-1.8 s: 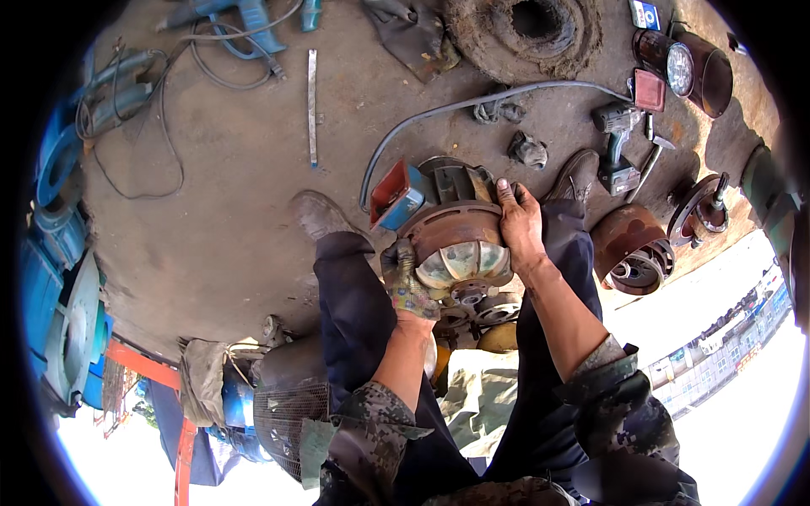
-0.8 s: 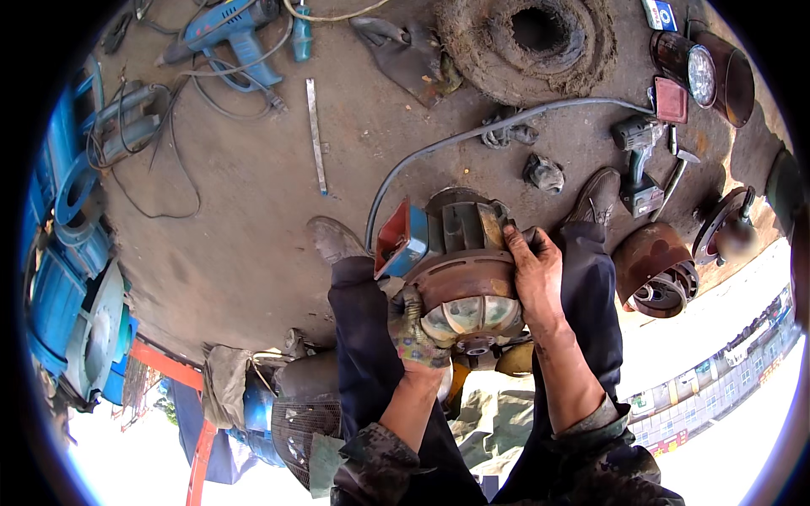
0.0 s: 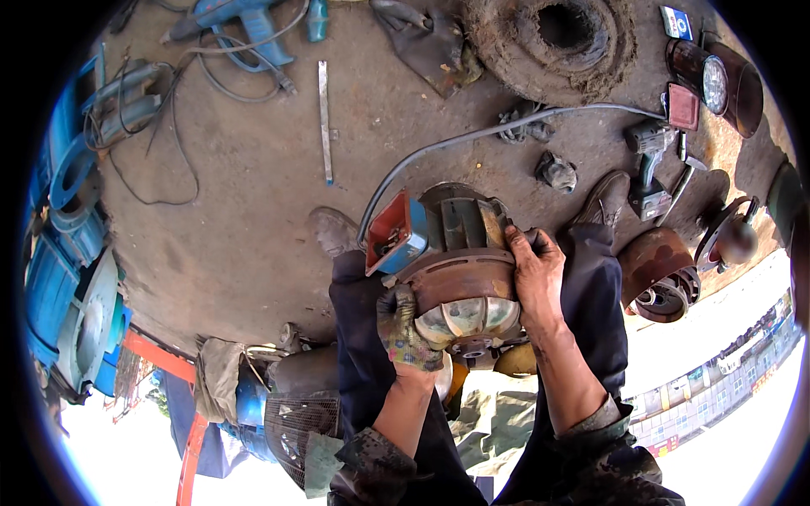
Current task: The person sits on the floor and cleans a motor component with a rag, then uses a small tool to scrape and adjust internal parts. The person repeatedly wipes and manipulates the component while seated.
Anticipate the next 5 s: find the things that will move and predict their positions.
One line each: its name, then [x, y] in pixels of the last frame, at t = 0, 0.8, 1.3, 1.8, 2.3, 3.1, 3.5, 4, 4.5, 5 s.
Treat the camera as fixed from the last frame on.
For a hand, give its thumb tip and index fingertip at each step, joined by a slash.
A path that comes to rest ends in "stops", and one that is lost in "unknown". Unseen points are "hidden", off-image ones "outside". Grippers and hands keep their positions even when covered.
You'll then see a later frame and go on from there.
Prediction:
rusty electric motor with green fan and blue terminal box: [458, 266] [453, 259] [453, 264] [444, 260] [442, 256] [445, 252] [441, 251] [440, 255] [446, 250] [454, 254]
left hand: [398, 291]/[410, 278] [396, 278]/[398, 259] [397, 274]/[402, 268] [391, 266]/[397, 262] [382, 249]/[393, 247] [382, 241]/[392, 242] [383, 242]/[392, 240] [382, 245]/[391, 243] [386, 256]/[388, 250] [398, 261]/[403, 261]
right hand: [509, 225]/[512, 250] [518, 232]/[514, 241] [508, 240]/[504, 247] [503, 236]/[499, 246] [483, 294]/[497, 257] [456, 330]/[453, 305] [446, 330]/[445, 309] [441, 335]/[447, 309] [487, 295]/[503, 267] [514, 204]/[508, 230]

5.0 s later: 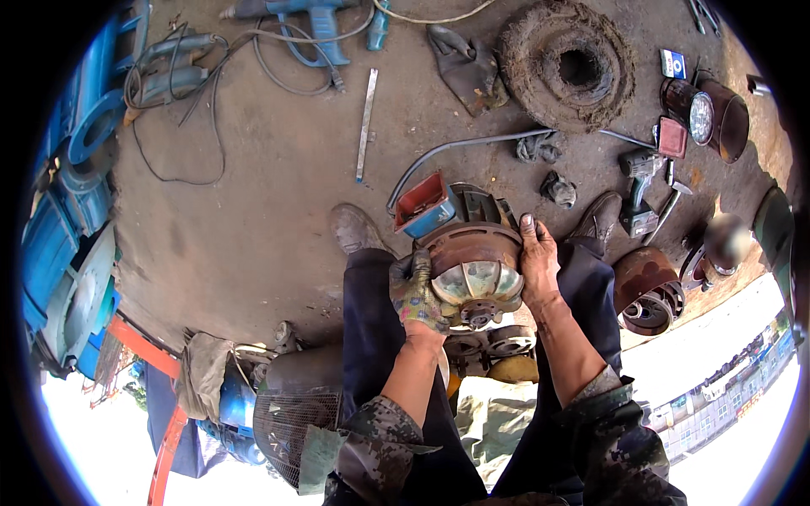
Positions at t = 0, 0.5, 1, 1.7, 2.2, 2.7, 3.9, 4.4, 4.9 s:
left hand: [420, 253]/[423, 255] [420, 258]/[423, 257] [423, 252]/[426, 251] [410, 248]/[414, 247] [408, 234]/[413, 233] [403, 239]/[410, 238] [411, 286]/[417, 271] stops
right hand: [526, 210]/[518, 233] [526, 209]/[522, 235] [525, 205]/[518, 225] [519, 208]/[511, 227] [523, 193]/[509, 207] [498, 276]/[511, 251] [511, 249]/[509, 253] stops

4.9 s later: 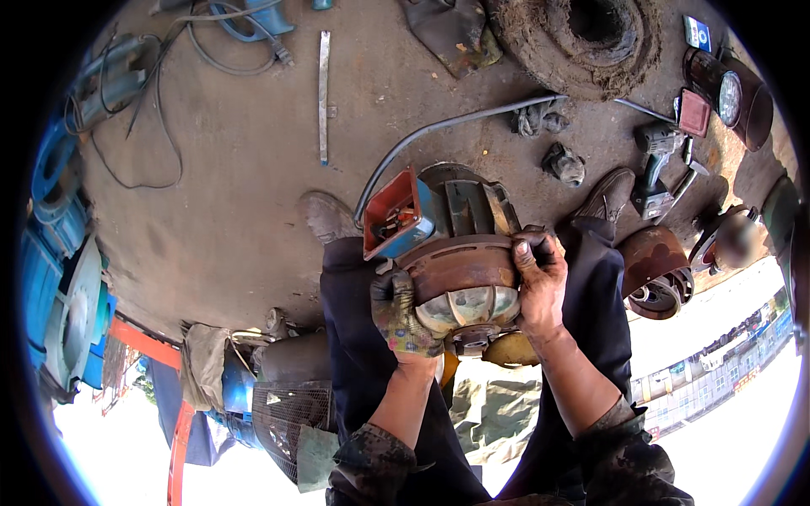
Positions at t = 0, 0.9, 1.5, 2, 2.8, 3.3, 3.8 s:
rusty electric motor with green fan and blue terminal box: [459, 256] [458, 255] [452, 254] [453, 251] [458, 226] [459, 227] [446, 266]
left hand: [395, 281]/[401, 266] [391, 284]/[399, 267] [389, 288]/[396, 268] [387, 273]/[398, 251] [393, 233]/[410, 211] [398, 242]/[400, 225] [409, 232]/[402, 222]
right hand: [514, 243]/[511, 246] [514, 245]/[513, 246] [499, 249]/[501, 249] [494, 223]/[498, 228] [498, 171]/[496, 181] [489, 161]/[484, 165] [482, 316]/[467, 277]

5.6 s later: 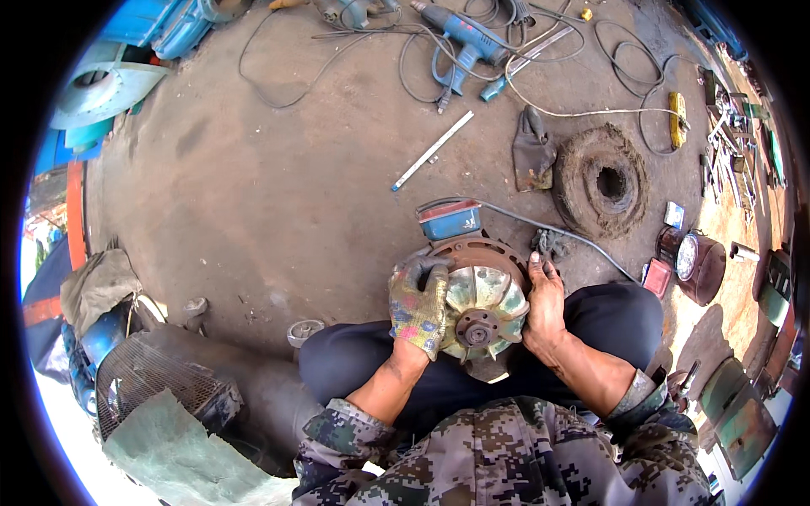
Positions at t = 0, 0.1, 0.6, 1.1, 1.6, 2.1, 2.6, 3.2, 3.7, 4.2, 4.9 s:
rusty electric motor with green fan and blue terminal box: [476, 293] [481, 296] [477, 289] [452, 275] [458, 262] [503, 253] [509, 261] [496, 270] [558, 276] [578, 277] [558, 277]
left hand: [439, 270]/[444, 264] [448, 276]/[451, 268] [446, 266]/[448, 264] [431, 245]/[431, 240] [448, 218]/[439, 213] [506, 208]/[487, 206] [532, 232]/[513, 226] [559, 244]/[548, 228] [593, 244]/[589, 227] [604, 278]/[605, 261] [577, 269]/[581, 257]
right hand: [535, 253]/[522, 257] [535, 251]/[525, 256] [532, 247]/[522, 248] [509, 238]/[510, 243] [519, 231]/[518, 232] [554, 237]/[538, 233] [570, 246]/[549, 253] [544, 253]/[528, 257] [698, 275]/[700, 271] [694, 266]/[697, 252] [597, 303]/[602, 292]

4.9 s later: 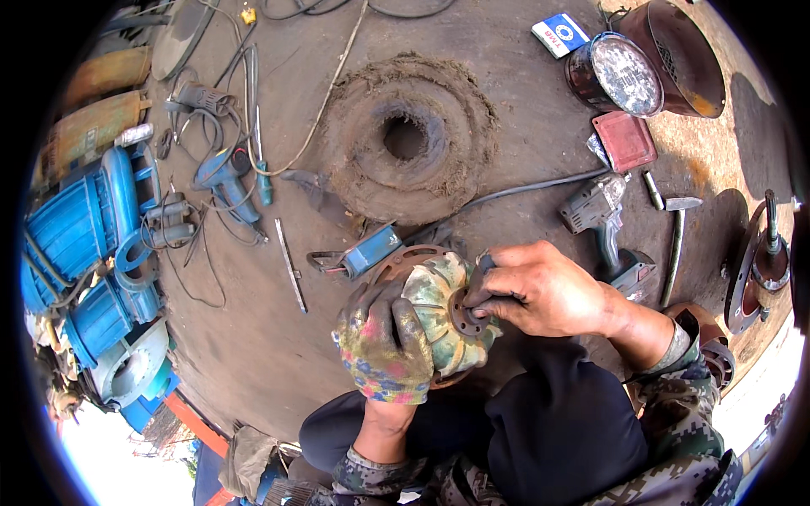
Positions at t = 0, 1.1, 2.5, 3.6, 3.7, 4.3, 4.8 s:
left hand: [413, 309]/[402, 297] [433, 327]/[416, 297] [420, 320]/[413, 307] [365, 319]/[354, 299] [361, 320]/[351, 300] [364, 319]/[356, 300] [359, 324]/[352, 302]
right hand: [489, 314]/[478, 300] [474, 314]/[485, 294] [481, 318]/[487, 298] [658, 82]/[644, 70] [648, 77]/[632, 65] [655, 63]/[645, 51] [636, 79]/[631, 73]

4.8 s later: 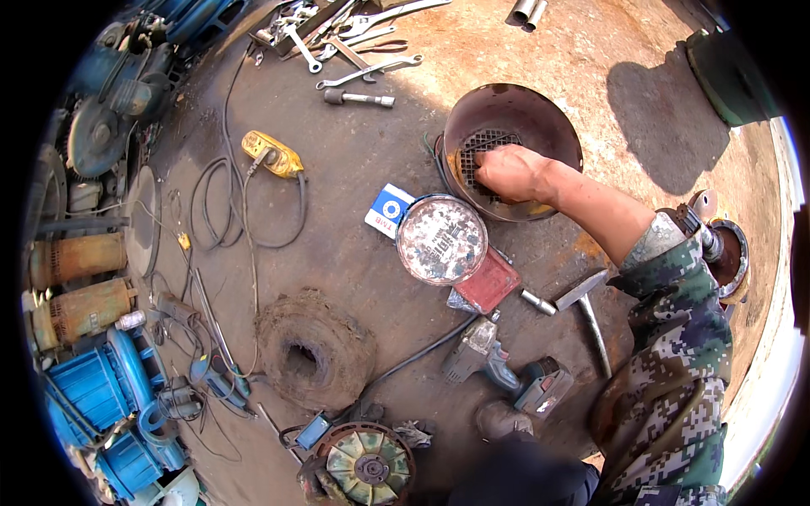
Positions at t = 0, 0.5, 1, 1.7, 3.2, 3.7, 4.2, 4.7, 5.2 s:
small metal fastener: hidden [419, 357] [382, 497] [379, 495] [385, 453] [375, 456] [385, 452] stops
left hand: [319, 475]/[315, 460] [334, 493]/[322, 482] outside/[388, 501] [382, 501]/[372, 496] [326, 487]/[316, 474] stops
right hand: [498, 187]/[492, 182] [441, 357]/[428, 338] outside/[379, 503] [394, 505]/[374, 493] [399, 455]/[389, 447] [398, 457]/[379, 451] [403, 454]/[392, 451] stops

